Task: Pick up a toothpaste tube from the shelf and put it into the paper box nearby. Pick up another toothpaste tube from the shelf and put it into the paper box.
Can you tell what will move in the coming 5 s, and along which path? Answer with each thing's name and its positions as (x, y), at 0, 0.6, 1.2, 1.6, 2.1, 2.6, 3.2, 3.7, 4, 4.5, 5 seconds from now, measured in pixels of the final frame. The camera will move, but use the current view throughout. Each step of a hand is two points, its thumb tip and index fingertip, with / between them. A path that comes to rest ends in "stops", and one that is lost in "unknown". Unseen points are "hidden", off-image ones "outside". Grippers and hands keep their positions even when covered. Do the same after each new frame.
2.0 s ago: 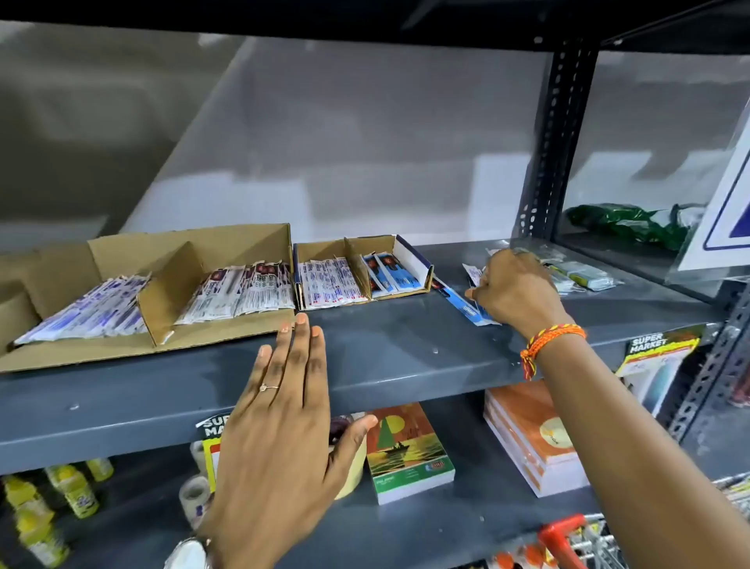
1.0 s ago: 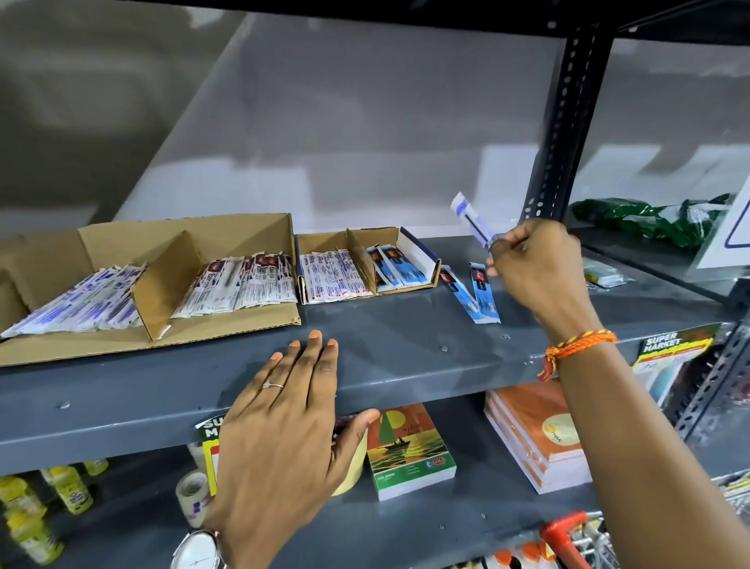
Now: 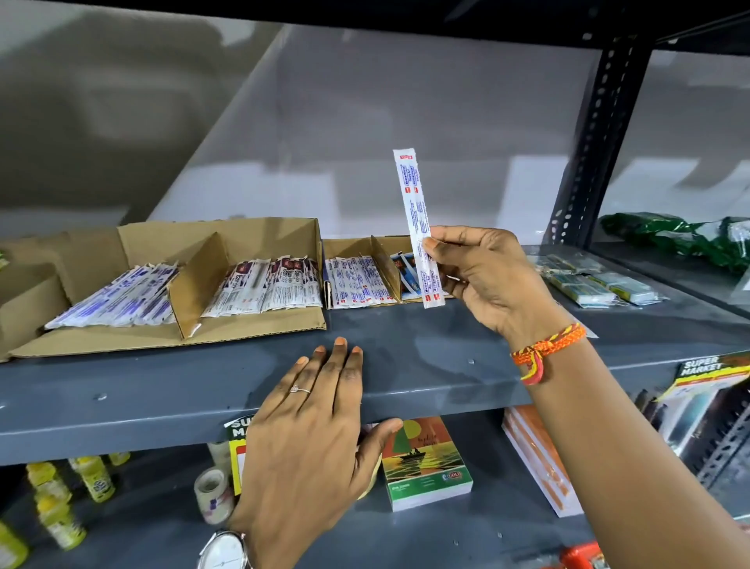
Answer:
white and purple slim packet: (418, 229) (361, 262) (372, 280) hidden hidden hidden hidden hidden hidden hidden hidden
blue slim packet: (528, 314) (528, 314) (528, 314) (528, 314) (528, 314) (514, 277) (490, 262) (429, 252) (419, 267) (425, 279) hidden
right hand: (425, 249)/(422, 240) (368, 262)/(368, 247) (377, 266)/(374, 257) (495, 280)/(515, 282) (524, 298)/(521, 294) (515, 284)/(510, 265) (457, 289)/(461, 273) (424, 253)/(424, 242) (421, 261)/(418, 248) (426, 266)/(418, 248) (478, 296)/(505, 288)

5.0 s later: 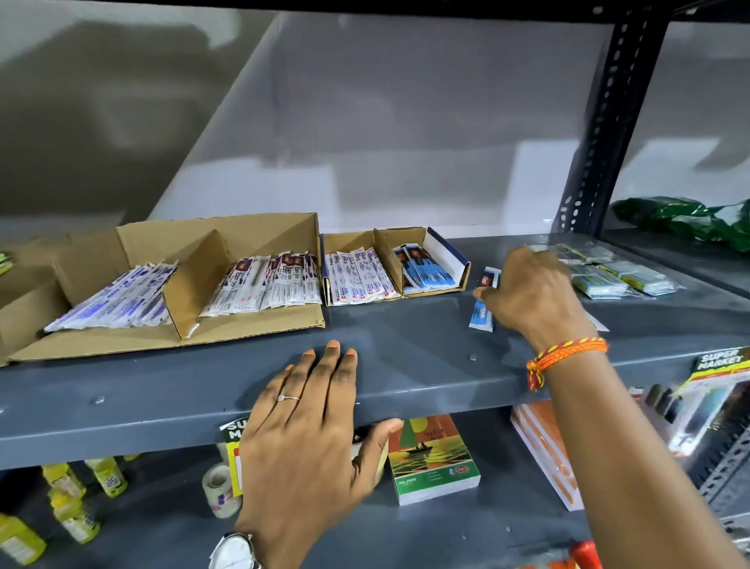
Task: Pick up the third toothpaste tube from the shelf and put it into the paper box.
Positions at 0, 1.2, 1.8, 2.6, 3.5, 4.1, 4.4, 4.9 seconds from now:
blue slim packet: (484, 300) (477, 287) (459, 275) (420, 264) (417, 269) (428, 269) hidden hidden
white slim packet with red and blue top: (593, 320) (593, 320) (593, 320) (593, 320) (593, 320) (593, 320) (593, 320) (544, 286)
right hand: (482, 289)/(511, 280) (471, 291)/(476, 268) (454, 292)/(455, 280) (426, 257)/(424, 247) (418, 275)/(429, 263) (422, 261)/(440, 261) (426, 264)/(446, 269) (566, 293)/(583, 287)

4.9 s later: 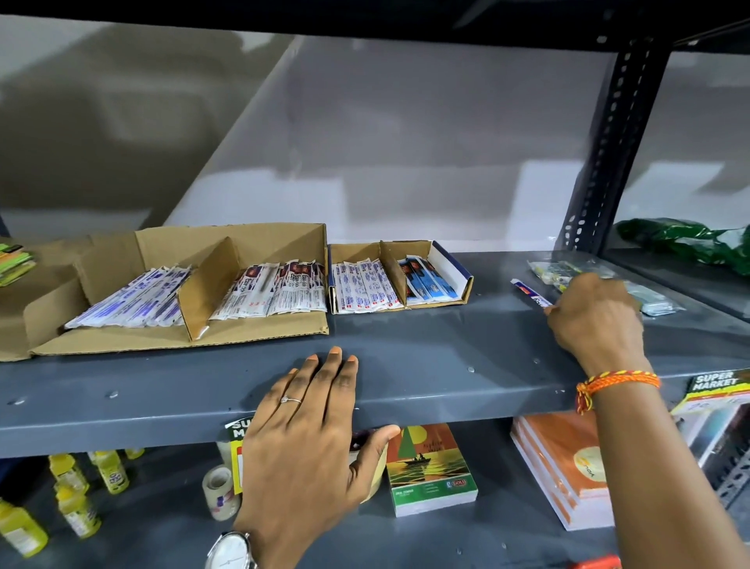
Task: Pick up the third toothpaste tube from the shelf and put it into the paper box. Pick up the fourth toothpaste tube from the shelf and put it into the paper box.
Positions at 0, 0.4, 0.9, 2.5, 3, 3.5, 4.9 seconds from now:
white slim packet with red and blue top: (541, 302) (516, 285) (472, 272) (256, 288) hidden hidden hidden
left hand: (382, 419)/(338, 361) (381, 419)/(337, 362) (381, 421)/(337, 363) (238, 419)/(203, 368) stops
right hand: (565, 310)/(582, 304) (510, 285)/(520, 282) (460, 286)/(467, 280) (303, 282)/(298, 285) (237, 295)/(272, 289) (273, 316)/(288, 309) (265, 268)/(269, 277)

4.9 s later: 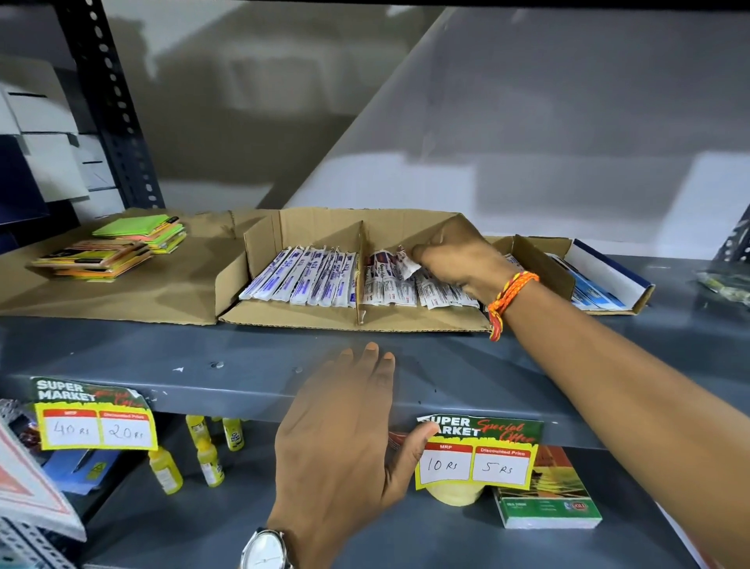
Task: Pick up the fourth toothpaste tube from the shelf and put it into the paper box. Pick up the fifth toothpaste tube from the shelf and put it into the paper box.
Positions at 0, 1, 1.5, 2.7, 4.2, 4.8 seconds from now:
left hand: (421, 413)/(375, 356) (419, 414)/(376, 357) (426, 417)/(394, 356) (501, 430)/(470, 368) (506, 431)/(476, 366) (508, 431)/(477, 366)
right hand: (415, 256)/(420, 267) (441, 274)/(424, 274) (528, 240)/(511, 232) (566, 304)/(601, 279) (539, 255)/(539, 231) (577, 257)/(563, 255)

